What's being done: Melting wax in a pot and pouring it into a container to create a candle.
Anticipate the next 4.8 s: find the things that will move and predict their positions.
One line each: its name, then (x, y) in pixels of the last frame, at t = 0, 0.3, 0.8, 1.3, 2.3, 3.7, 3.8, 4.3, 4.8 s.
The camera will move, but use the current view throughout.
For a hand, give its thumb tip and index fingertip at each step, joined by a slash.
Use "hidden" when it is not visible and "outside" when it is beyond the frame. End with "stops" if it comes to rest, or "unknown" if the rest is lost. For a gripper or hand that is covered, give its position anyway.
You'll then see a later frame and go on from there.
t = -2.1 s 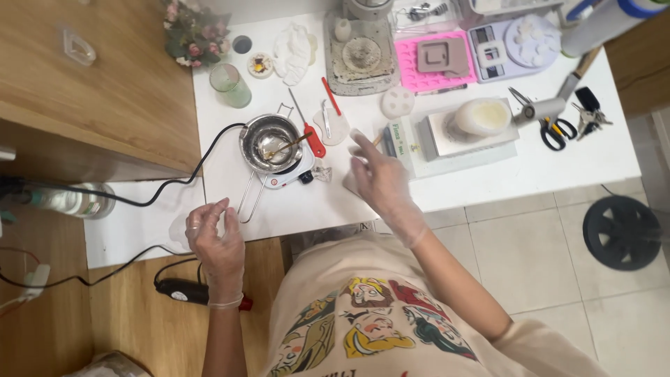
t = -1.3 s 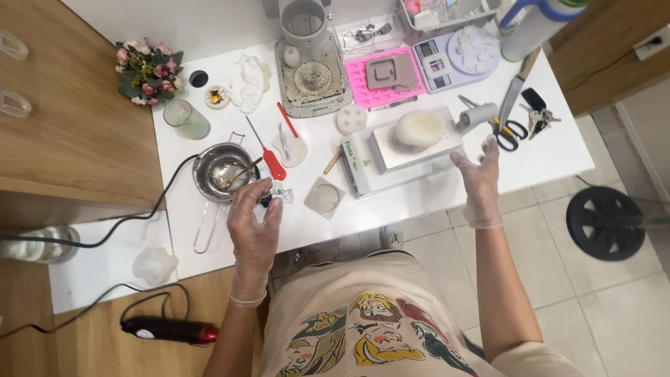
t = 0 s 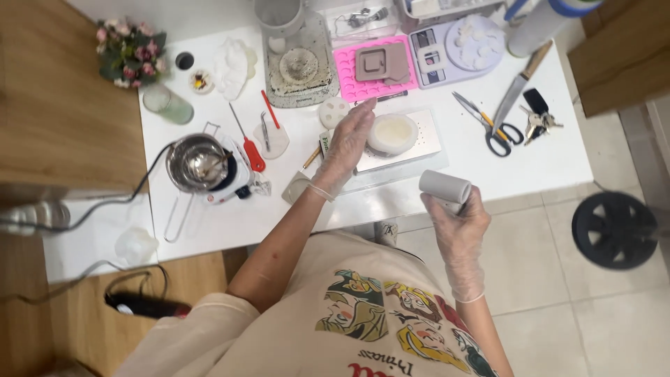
grey handheld mini fan: (447, 193) (435, 203) (420, 218) (388, 201) (359, 171) (345, 178) (345, 178) (351, 179) (353, 180)
left hand: (370, 112)/(375, 99) (376, 122)/(386, 111) (383, 140)/(392, 121) (376, 132)/(373, 113) (373, 156)/(378, 160) (357, 168)/(363, 173) (357, 169)/(364, 173) (367, 171)/(371, 176) (370, 174)/(373, 176)
right hand: (427, 196)/(443, 184) (418, 206)/(444, 200) (406, 216)/(429, 219) (377, 200)/(403, 197) (535, 138)/(488, 121) (478, 121)/(430, 121) (477, 121)/(430, 121) (475, 124)/(428, 124) (475, 125)/(424, 129)

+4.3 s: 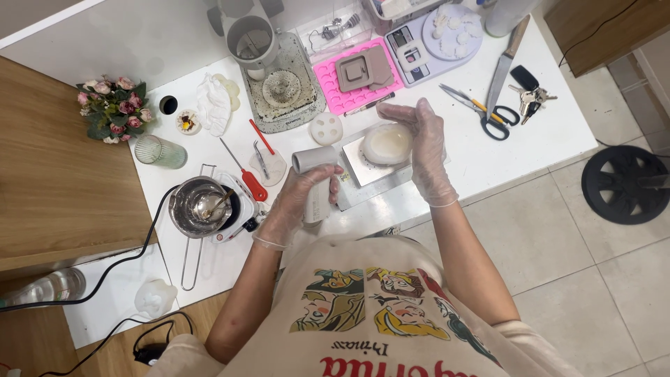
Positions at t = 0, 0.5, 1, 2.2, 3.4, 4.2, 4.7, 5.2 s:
grey handheld mini fan: (316, 177) (317, 177) (331, 175) (363, 153) (367, 151) (374, 144) (381, 138) (385, 137)
left hand: (331, 167)/(340, 171) (334, 169)/(341, 170) (350, 170)/(352, 168) (378, 165)/(368, 172) (380, 164)/(369, 172) (384, 161)/(370, 168) (390, 158)/(374, 164) (394, 157)/(378, 162)
right hand: (424, 98)/(383, 108) (424, 98)/(381, 113) (420, 99)/(379, 114) (426, 103)/(382, 117) (444, 101)/(388, 114) stops

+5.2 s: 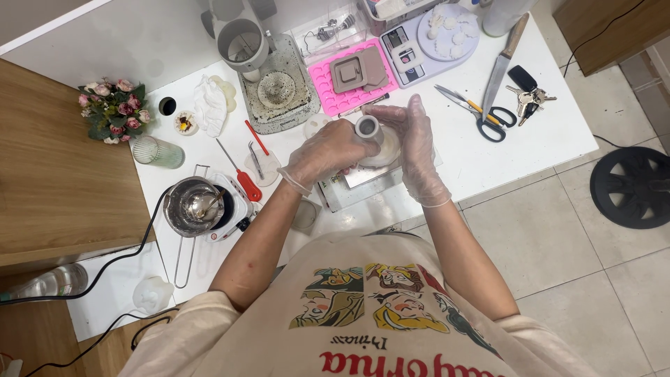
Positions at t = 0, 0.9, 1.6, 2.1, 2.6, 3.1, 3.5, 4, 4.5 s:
grey handheld mini fan: (367, 131) (356, 151) (363, 131) (366, 132) (364, 131) (359, 129) (358, 129) (366, 130) (369, 131)
left hand: (376, 151)/(362, 156) (365, 167)/(351, 175) (371, 151)/(361, 154) (374, 153)/(362, 156) (373, 152)/(362, 156) (369, 151)/(360, 150) (367, 149)/(355, 154) (374, 151)/(365, 154) (377, 152)/(366, 156)

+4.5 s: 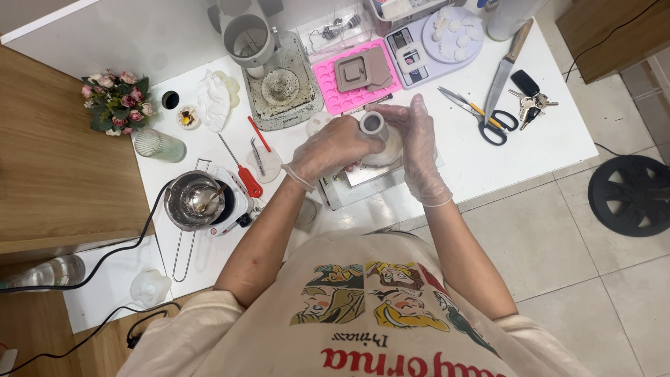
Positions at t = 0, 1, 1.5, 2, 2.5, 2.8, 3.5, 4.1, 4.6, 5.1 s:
grey handheld mini fan: (373, 127) (353, 124) (362, 124) (353, 135) (388, 169) (419, 160) (411, 145) (404, 146) (405, 144) (410, 143)
left hand: (381, 148)/(370, 152) (363, 142)/(351, 152) (371, 146)/(361, 150) (365, 150)/(360, 154) (402, 173)/(397, 173) (392, 181)/(386, 160) (363, 124)/(361, 121) (366, 126)/(362, 121) (362, 118)/(361, 118) (359, 115)/(358, 115)
right hand: (420, 93)/(373, 110) (422, 93)/(375, 109) (427, 89)/(394, 90) (399, 176)/(409, 117) (378, 207)/(383, 181) (409, 190)/(406, 165) (403, 173)/(403, 150) (399, 173)/(395, 151) stops

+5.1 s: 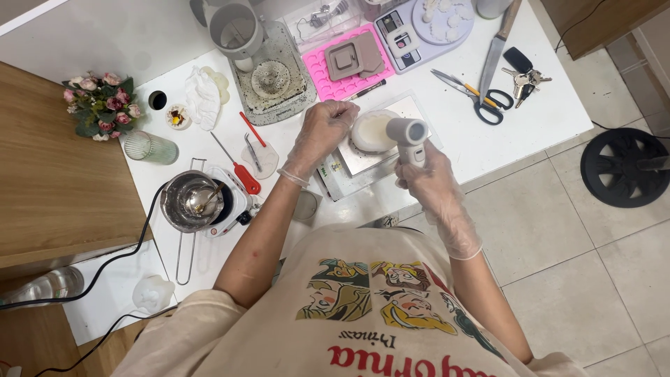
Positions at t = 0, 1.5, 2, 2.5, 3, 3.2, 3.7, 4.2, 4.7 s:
grey handheld mini fan: (409, 138) (416, 143) (409, 146) (423, 142) (419, 144) (419, 144) (431, 143) (427, 139) (420, 141)
white oval candle mold: (374, 133) (374, 133) (375, 135) (377, 135) (378, 138) (378, 138) (388, 132) (381, 131) (379, 131)
left hand: (355, 112)/(354, 111) (367, 125)/(366, 112) (363, 130)/(363, 113) (385, 156)/(366, 113) (388, 160)/(358, 119) (392, 168)/(363, 105) (393, 158)/(394, 107) (397, 144)/(382, 100) (395, 139)/(378, 101)
right hand: (401, 168)/(397, 146) (412, 172)/(407, 148) (408, 174)/(404, 150) (416, 170)/(411, 149) (414, 170)/(411, 151) (416, 172)/(412, 150) (426, 174)/(421, 148) (420, 166)/(414, 146) (414, 169)/(410, 149)

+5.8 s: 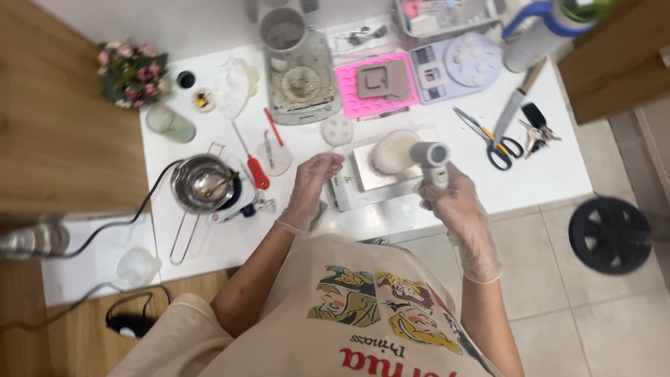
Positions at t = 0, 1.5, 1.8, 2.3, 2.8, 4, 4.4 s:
grey handheld mini fan: (432, 161) (443, 173) (432, 184) (438, 176) (464, 147) (436, 140) (442, 139)
left hand: (327, 155)/(342, 158) (329, 200)/(337, 205) (326, 199)/(334, 204) (322, 201)/(329, 208) (336, 190)/(344, 191) (324, 202)/(330, 202) (236, 213)/(239, 208)
right hand: (427, 190)/(423, 167) (438, 187)/(425, 171) (423, 198)/(415, 181) (433, 178)/(431, 166) (455, 152)/(456, 137) (425, 158)/(422, 130) (450, 156)/(446, 123)

